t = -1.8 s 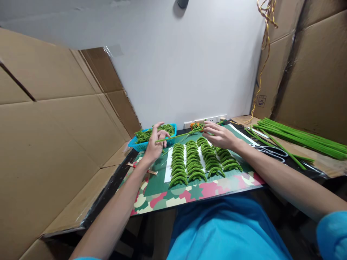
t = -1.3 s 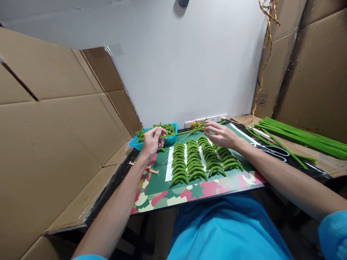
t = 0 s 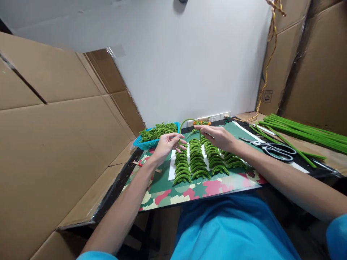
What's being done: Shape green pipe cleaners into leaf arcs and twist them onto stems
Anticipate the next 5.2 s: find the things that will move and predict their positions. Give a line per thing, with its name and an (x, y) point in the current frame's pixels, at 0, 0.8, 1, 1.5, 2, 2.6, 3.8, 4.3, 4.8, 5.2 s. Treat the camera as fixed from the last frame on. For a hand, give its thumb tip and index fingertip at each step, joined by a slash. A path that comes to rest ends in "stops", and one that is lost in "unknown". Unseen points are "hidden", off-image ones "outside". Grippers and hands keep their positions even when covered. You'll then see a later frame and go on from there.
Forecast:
green pipe cleaner: (189, 119) (193, 121) (193, 121) (194, 123) (194, 130) (194, 133) stops
left hand: (184, 134)/(185, 138) (195, 143)/(192, 150) (195, 146)/(193, 149) (196, 148)/(195, 150) (191, 139)/(191, 143) (188, 136)/(189, 143) (188, 136)/(184, 138) (187, 135)/(183, 138) (185, 132)/(182, 138) (186, 135)/(183, 139)
right hand: (205, 133)/(198, 136) (202, 141)/(196, 142) (202, 140)/(197, 141) (207, 134)/(196, 129) (203, 136)/(205, 136) (202, 140)/(202, 138) (203, 137)/(202, 135) stops

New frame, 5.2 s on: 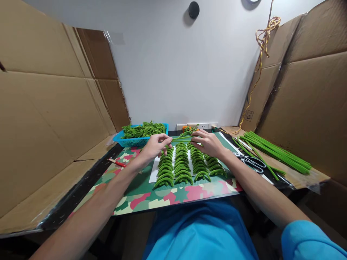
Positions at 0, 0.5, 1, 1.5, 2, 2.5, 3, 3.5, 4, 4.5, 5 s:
left hand: (176, 139)/(171, 143) (177, 139)/(171, 142) (176, 138)/(170, 141) (173, 137)/(169, 141) (171, 135)/(167, 140) (171, 136)/(167, 139) (169, 135)/(166, 139) (168, 135)/(165, 140) (166, 136)/(164, 140) stops
right hand: (191, 142)/(191, 143) (191, 141)/(191, 142) (191, 142)/(192, 143) (192, 141)/(194, 144) (195, 138)/(196, 139) (196, 137)/(197, 138) (194, 139)/(197, 141) (193, 140)/(196, 143) (193, 144)/(193, 145) stops

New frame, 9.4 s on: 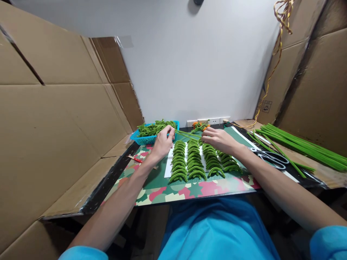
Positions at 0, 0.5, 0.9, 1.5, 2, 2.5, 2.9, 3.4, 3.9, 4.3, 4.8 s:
right hand: (202, 141)/(202, 143) (203, 139)/(204, 143) (205, 136)/(205, 139) (205, 137)/(205, 141) (206, 136)/(205, 140) (207, 136)/(205, 140) (204, 139)/(203, 140) (207, 138)/(205, 142) (210, 136)/(208, 141) (206, 139)/(204, 142) (204, 140)/(200, 144)

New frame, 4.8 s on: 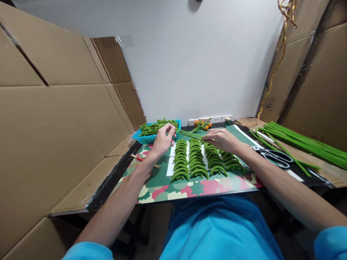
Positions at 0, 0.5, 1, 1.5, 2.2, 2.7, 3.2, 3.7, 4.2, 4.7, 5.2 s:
green pipe cleaner: (191, 135) (191, 134) (192, 134) (191, 135) (192, 133) (195, 135) (195, 141) (186, 131) stops
black and white scissors: (273, 155) (273, 155) (273, 155) (273, 155) (273, 155) (273, 155) (273, 155) (257, 149) (255, 147) (246, 133) (239, 127)
left hand: (177, 126)/(175, 132) (180, 128)/(176, 133) (181, 128)/(177, 133) (181, 128)/(178, 132) (182, 128)/(179, 129) (188, 136)/(187, 138) (196, 147)/(193, 151) (191, 136)/(185, 139) (188, 134)/(184, 135) stops
right hand: (206, 139)/(202, 142) (204, 138)/(203, 137) (204, 139)/(200, 135) (203, 139)/(200, 135) (206, 134)/(200, 133) (208, 131)/(201, 131) (203, 133)/(201, 134) (238, 139)/(242, 136) (241, 140)/(240, 138) (240, 109)/(238, 109) (241, 107)/(240, 109)

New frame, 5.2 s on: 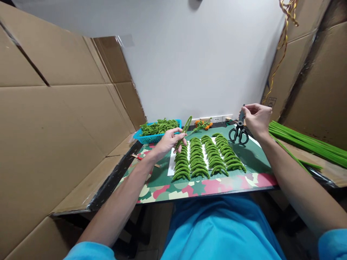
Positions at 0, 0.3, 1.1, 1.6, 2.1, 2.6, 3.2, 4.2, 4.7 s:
black and white scissors: (240, 126) (240, 127) (238, 126) (236, 131) (235, 131) (233, 130) (234, 129) (233, 121) (243, 120)
right hand: (241, 106)/(241, 108) (241, 107)/(241, 109) (238, 110)/(245, 113) (234, 113)/(238, 115) (230, 114)/(233, 113) (226, 126)/(231, 128) (230, 128)/(226, 128) (229, 114)/(226, 119) (237, 106)/(243, 113)

